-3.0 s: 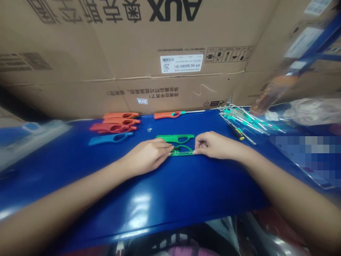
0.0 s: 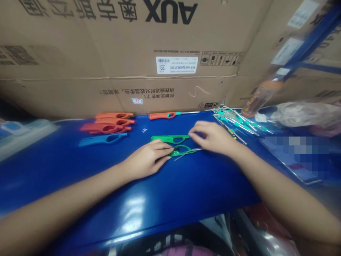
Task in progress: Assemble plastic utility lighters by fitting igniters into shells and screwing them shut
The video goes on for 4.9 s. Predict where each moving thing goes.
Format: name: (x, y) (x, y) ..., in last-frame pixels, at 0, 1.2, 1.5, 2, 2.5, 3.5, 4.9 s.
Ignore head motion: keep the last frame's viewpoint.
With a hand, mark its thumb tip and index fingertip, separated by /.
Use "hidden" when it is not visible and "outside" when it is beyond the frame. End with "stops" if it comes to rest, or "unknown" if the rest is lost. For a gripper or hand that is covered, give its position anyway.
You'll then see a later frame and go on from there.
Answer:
translucent gray lighter fuel tank: hidden (192, 135) (183, 147) (183, 147) (186, 138) (211, 124) (211, 124)
teal plastic lighter trigger: hidden hidden hidden hidden hidden (221, 114) (199, 135)
left hand: (170, 157)/(177, 152) (170, 150)/(173, 144) (170, 147)/(168, 149) (170, 148)/(170, 150) (171, 151)/(173, 147) (168, 153)/(174, 150) (171, 155)/(174, 149)
right hand: (192, 134)/(190, 136) (188, 138)/(187, 136) (181, 151)/(178, 148) (183, 150)/(178, 146) (187, 140)/(185, 138) (227, 119)/(224, 116) (199, 136)/(202, 135)

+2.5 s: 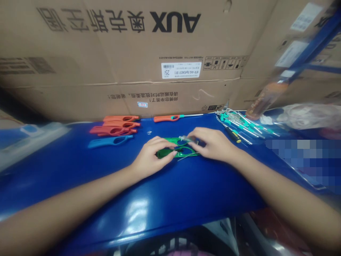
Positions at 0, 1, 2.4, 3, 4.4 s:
green lighter shell half with metal nozzle: (178, 153) (181, 153) (181, 153) (177, 156) (173, 159)
translucent gray lighter fuel tank: (190, 140) (215, 126) stops
teal plastic lighter trigger: hidden (225, 117) (203, 137) (185, 153) (179, 162)
left hand: (176, 153)/(177, 149) (173, 155)/(178, 152) (176, 157)/(178, 151) (174, 161)/(178, 153) (180, 160)/(181, 157)
right hand: (191, 143)/(189, 140) (231, 121)/(228, 119) (203, 139)/(206, 138) (192, 153)/(194, 156) (187, 163)/(186, 166)

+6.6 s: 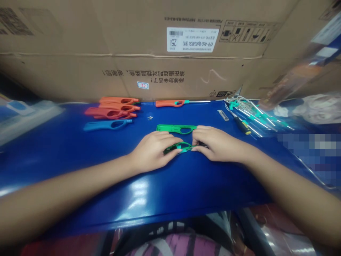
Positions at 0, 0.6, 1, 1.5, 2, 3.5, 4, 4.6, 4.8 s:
translucent gray lighter fuel tank: (223, 115) (223, 115) (223, 115) (223, 115) (224, 115) (172, 138) (173, 141) stops
left hand: (181, 151)/(184, 144) (180, 144)/(183, 137) (179, 145)/(184, 140) (172, 148)/(183, 141) (175, 154)/(186, 140) (178, 142)/(178, 139) (178, 144)/(184, 135) (178, 145)/(181, 141) (178, 144)/(180, 140)
right hand: (194, 148)/(197, 148) (194, 148)/(191, 146) (194, 151)/(194, 154) (194, 150)/(191, 151) (215, 117)/(215, 109) (186, 143)/(189, 144) stops

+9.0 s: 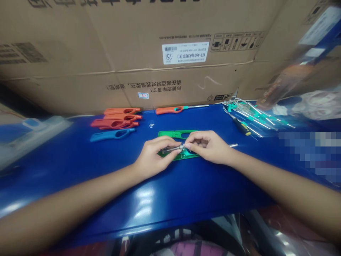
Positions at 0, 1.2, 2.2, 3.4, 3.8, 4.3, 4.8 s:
translucent gray lighter fuel tank: (172, 149) (162, 157) (161, 159) stops
left hand: (180, 152)/(181, 147) (171, 159)/(174, 156) stops
right hand: (183, 147)/(186, 149) (197, 157)/(192, 155) (195, 159)/(195, 161) (190, 156)/(189, 159) (191, 156)/(192, 155) (192, 156)/(192, 155) (196, 153)/(192, 155)

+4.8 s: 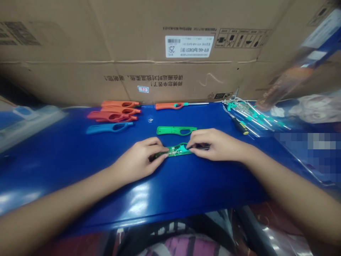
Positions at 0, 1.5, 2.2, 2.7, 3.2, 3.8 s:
translucent gray lighter fuel tank: (159, 154) (162, 152) (169, 146) stops
left hand: (166, 155)/(172, 153) (167, 154)/(172, 153) (171, 160)/(182, 152) (168, 160)/(182, 152) unknown
right hand: (194, 149)/(190, 152) (197, 153)/(203, 152) (190, 154)/(191, 148) (189, 150)/(188, 153) (191, 150)/(190, 154) (198, 146)/(196, 146)

